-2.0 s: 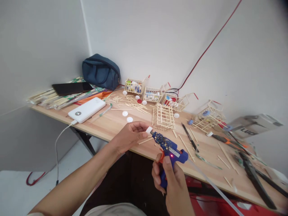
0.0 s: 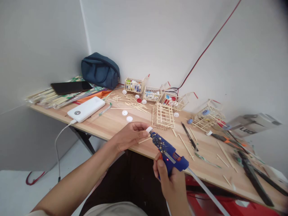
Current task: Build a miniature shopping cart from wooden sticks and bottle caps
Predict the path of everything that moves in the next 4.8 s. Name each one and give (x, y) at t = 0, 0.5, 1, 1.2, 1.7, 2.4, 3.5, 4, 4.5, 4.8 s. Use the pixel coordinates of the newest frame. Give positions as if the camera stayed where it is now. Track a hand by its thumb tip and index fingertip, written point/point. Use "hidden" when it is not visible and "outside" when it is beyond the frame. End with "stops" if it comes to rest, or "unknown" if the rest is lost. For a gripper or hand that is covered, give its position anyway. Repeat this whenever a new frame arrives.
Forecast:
blue hot glue gun: hidden (168, 150) (166, 147) (168, 146) (175, 149) (171, 146) (174, 151) (170, 151) (166, 152) (163, 152)
white bottle cap: (149, 130) (151, 133) (154, 132) (155, 131) (153, 128) (153, 128) (147, 126) (148, 128) stops
left hand: (149, 134)/(149, 129) (155, 141)/(153, 131) (160, 139)/(156, 130) (161, 138)/(158, 129) (153, 127)/(154, 130) (154, 134)/(154, 127) (145, 126)/(152, 122) (146, 130)/(151, 124) (145, 130)/(150, 125) (145, 129)/(150, 129)

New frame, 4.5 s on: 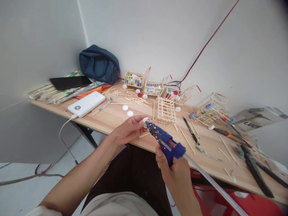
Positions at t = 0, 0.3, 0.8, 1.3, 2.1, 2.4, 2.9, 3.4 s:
blue hot glue gun: (166, 145) (164, 145) (166, 141) (166, 142) (179, 142) (190, 138) (182, 138) (171, 136)
white bottle cap: (147, 122) (146, 123) (146, 122) (146, 121) (144, 119) (132, 107) (136, 111) (136, 111)
left hand: (145, 124)/(151, 119) (145, 122)/(150, 122) (146, 124)/(149, 120) (145, 123)/(148, 118) (142, 121)/(147, 112) (135, 110)/(133, 104) (133, 116)/(132, 110) (133, 117)/(134, 113)

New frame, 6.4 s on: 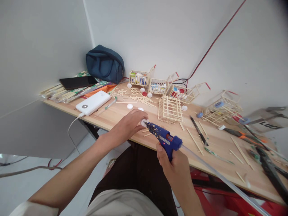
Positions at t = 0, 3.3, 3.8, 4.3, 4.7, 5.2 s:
white bottle cap: (144, 123) (139, 119) (138, 121) (141, 121) (143, 123) (146, 123)
left hand: (146, 126)/(148, 121) (140, 122)/(137, 116) (138, 121)/(139, 118) (140, 122)/(142, 120) (144, 126)/(144, 122) (150, 132)/(148, 119)

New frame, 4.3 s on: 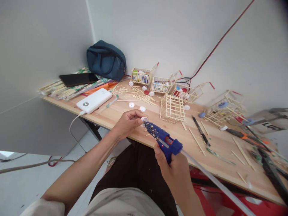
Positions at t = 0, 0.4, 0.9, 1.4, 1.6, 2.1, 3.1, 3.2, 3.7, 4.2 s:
blue hot glue gun: (168, 138) (168, 138) (165, 138) (172, 138) (172, 144) (174, 140) (174, 135) (173, 135) (187, 136) (186, 137)
white bottle cap: (144, 121) (146, 122) (150, 122) (152, 124) (150, 127) (154, 128) (154, 124) (154, 125) (146, 117) (141, 119)
left hand: (143, 122)/(144, 119) (147, 125)/(146, 121) (153, 132)/(151, 118) (155, 128)/(152, 125) (153, 126)/(150, 131) (156, 135)/(155, 126) (157, 133)/(157, 121) (157, 132)/(156, 121) (145, 121)/(149, 111) (143, 124)/(142, 115)

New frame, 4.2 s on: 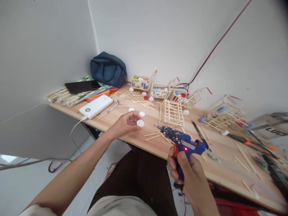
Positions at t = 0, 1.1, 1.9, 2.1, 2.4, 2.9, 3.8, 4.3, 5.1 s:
blue hot glue gun: (184, 142) (177, 139) (174, 140) (172, 142) (169, 144) (172, 143) (169, 142) (183, 138) (206, 132)
white bottle cap: (131, 110) (144, 118) (149, 124) (149, 125) (149, 124) (150, 124) (149, 123) (147, 119) (158, 83)
left hand: (142, 129)/(141, 120) (144, 121)/(146, 115) (153, 130)/(153, 121) (154, 131)/(154, 122) (154, 130)/(153, 122) (154, 130)/(154, 122) (153, 128)/(153, 121) (148, 125)/(152, 115) (157, 87)/(158, 83)
right hand: (179, 150)/(170, 155) (168, 146)/(165, 156) (166, 148)/(162, 154) (164, 149)/(163, 153) (163, 149)/(162, 147) (164, 148)/(163, 152) (162, 146)/(163, 147) unknown

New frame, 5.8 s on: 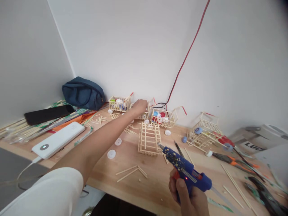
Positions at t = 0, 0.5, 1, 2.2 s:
blue hot glue gun: (187, 172) (188, 173) (185, 171) (150, 177)
left hand: (148, 110)/(147, 107) (146, 112)/(148, 108) (146, 113)/(148, 108) (111, 165)/(108, 147)
right hand: (178, 175)/(171, 181) (177, 180)/(173, 184) (174, 178)/(170, 181) (137, 189)/(138, 186)

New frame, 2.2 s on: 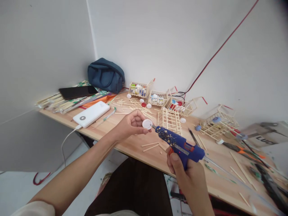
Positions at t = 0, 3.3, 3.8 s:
blue hot glue gun: (180, 146) (160, 153) (162, 150)
white bottle cap: (147, 124) (137, 134) (138, 134)
left hand: (149, 133)/(143, 121) (137, 144)/(137, 132) (139, 145)/(138, 133)
right hand: (171, 153)/(167, 153) (153, 158)/(155, 157) (153, 158)/(155, 177)

